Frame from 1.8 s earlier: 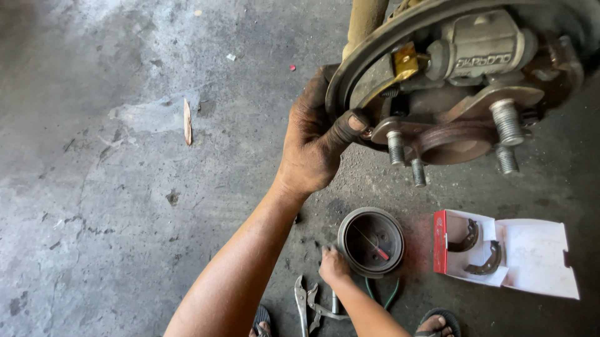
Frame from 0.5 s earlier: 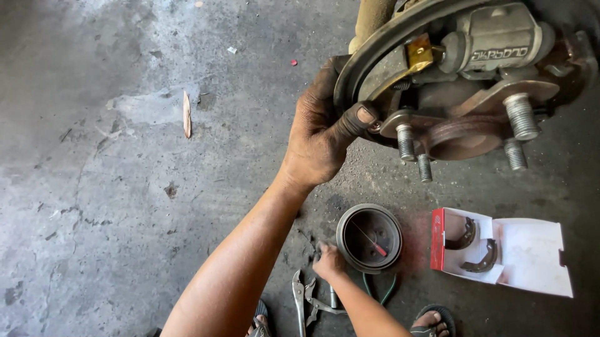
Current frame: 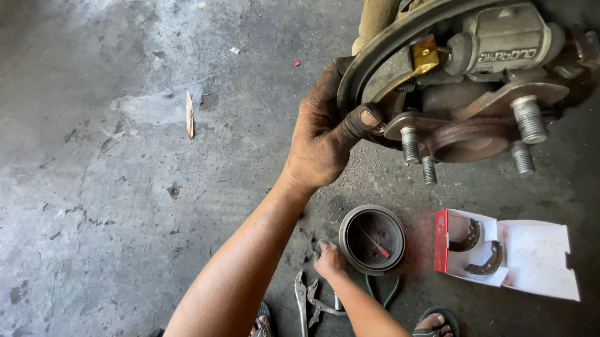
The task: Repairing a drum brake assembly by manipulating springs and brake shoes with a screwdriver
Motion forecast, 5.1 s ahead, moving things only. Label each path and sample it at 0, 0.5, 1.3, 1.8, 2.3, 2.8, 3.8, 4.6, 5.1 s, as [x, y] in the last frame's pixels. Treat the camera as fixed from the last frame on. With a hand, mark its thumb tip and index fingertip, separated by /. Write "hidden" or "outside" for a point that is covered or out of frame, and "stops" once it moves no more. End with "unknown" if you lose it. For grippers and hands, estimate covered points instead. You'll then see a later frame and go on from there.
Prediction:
thin metal brake return spring: [316, 250] hidden hidden [455, 150] [433, 151] [425, 166] [453, 156] [458, 149] [499, 145]
left hand: [372, 112]/[377, 70] [378, 112]/[381, 73] [378, 114]/[366, 71] [422, 143]/[410, 142] [415, 138]/[404, 129] [416, 135]/[404, 124] [423, 144]/[428, 123] [415, 143]/[424, 123] [453, 127]/[461, 102]
right hand: [315, 255]/[318, 244] [316, 254]/[318, 246] [482, 279]/[457, 257] [493, 217]/[470, 217] [455, 211]/[440, 199] [460, 214]/[425, 198] [465, 198]/[468, 198] [501, 185]/[480, 186] [506, 173]/[556, 157]

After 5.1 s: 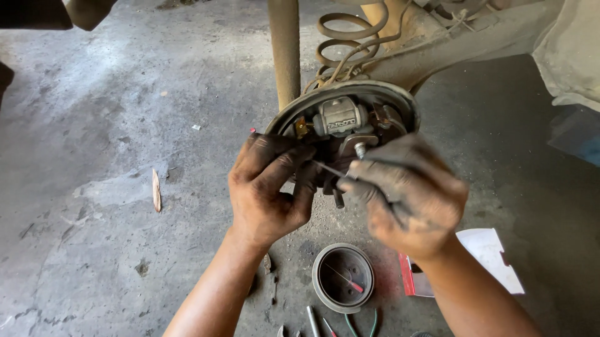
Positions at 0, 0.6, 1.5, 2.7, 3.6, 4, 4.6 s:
thin metal brake return spring: [328, 168] [329, 175] [312, 171] hidden hidden hidden hidden
left hand: [313, 163]/[314, 148] [300, 167]/[292, 159] [300, 173]/[298, 161] [317, 141]/[314, 154] [323, 148]/[318, 147] [326, 145]/[318, 143] [327, 144]/[320, 146]
right hand: [339, 183]/[353, 170] [375, 196]/[360, 182] [345, 196]/[335, 191] [400, 139]/[397, 135] [399, 138]/[406, 124] stops

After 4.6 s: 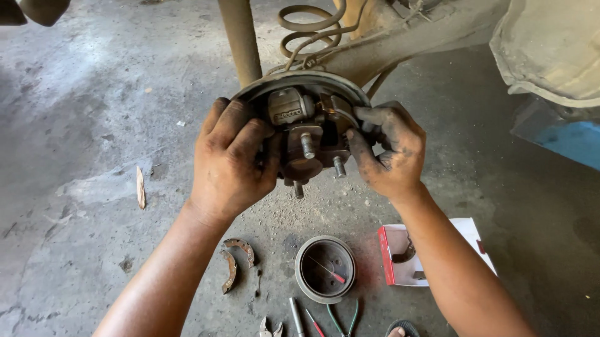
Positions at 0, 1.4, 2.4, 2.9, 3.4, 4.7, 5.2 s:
thin metal brake return spring: hidden hidden hidden [281, 134] [252, 192] hidden [248, 298]
left hand: [275, 132]/[268, 135] [258, 139]/[257, 133] [264, 133]/[257, 127] [263, 139]/[253, 137] [235, 175]/[255, 169] [243, 304]/[243, 300] [219, 254]/[221, 260]
right hand: [353, 129]/[359, 117] [358, 130]/[360, 114] [349, 112]/[319, 107] [312, 127]/[308, 114] [285, 227]/[273, 216] [347, 295]/[346, 295] [316, 322]/[315, 324]

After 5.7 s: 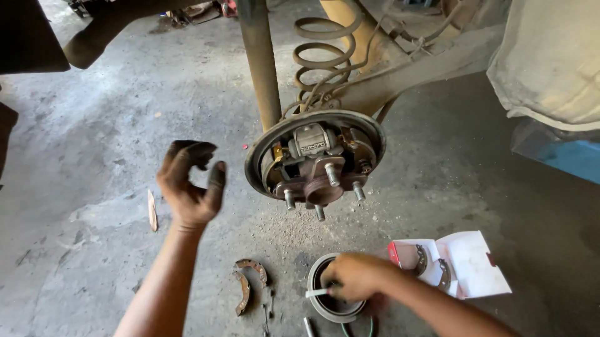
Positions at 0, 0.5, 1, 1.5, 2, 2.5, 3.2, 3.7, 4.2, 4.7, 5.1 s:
red-handled screwdriver: [323, 291] [382, 232] [394, 156] [390, 141] [338, 153] [286, 161] [237, 195] [236, 187] [308, 154] [239, 175] [245, 176]
rusty wheel hub with four studs: [323, 189] [323, 189] [323, 189] [333, 174] [322, 181] [319, 183] [315, 184] stops
left hand: [219, 162]/[216, 152] [294, 156]/[275, 123] [294, 159]/[273, 119] [332, 173]/[321, 149] [305, 180]/[289, 170] [278, 166]/[266, 111] [283, 158]/[281, 111] [283, 158]/[282, 113] [285, 155]/[277, 111] [287, 162]/[281, 110] [282, 192]/[293, 166]
right hand: [332, 293]/[329, 294] [412, 215]/[406, 194] [387, 190]/[379, 178] [378, 187]/[371, 176] [357, 191]/[356, 175] [343, 185]/[342, 172] [319, 199]/[317, 186] [341, 190]/[341, 172] [393, 161]/[374, 148] [348, 183]/[347, 183] [341, 187]/[342, 178]

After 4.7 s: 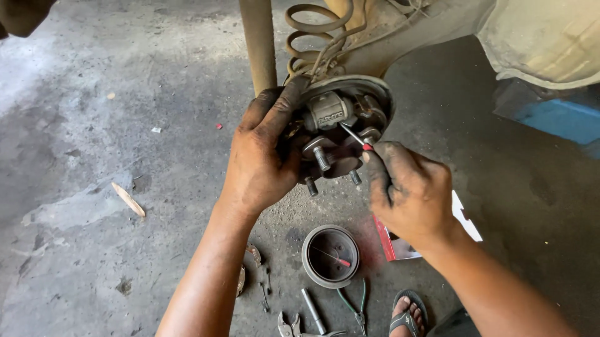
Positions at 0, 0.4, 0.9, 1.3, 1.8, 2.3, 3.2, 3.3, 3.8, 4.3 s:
red-handled screwdriver: [366, 146] [362, 149] [359, 145] [370, 156] [367, 140] [359, 128] [370, 136] [368, 135] [371, 152] [372, 153]
left hand: [304, 139]/[301, 81] [318, 169]/[323, 141] [330, 163]/[327, 138] [331, 161]/[325, 141] [330, 162]/[325, 142] [321, 159]/[330, 134] [314, 122]/[307, 115] [314, 123]/[307, 117] [325, 138]/[304, 114] [338, 172]/[326, 151]
right hand: [372, 155]/[371, 156] [366, 160]/[365, 151] [362, 157]/[361, 152] [374, 167]/[369, 163] [376, 151]/[370, 139] [364, 134]/[362, 133] [375, 137]/[370, 139] [374, 137]/[371, 138] [374, 167]/[372, 168] [376, 161]/[375, 160]

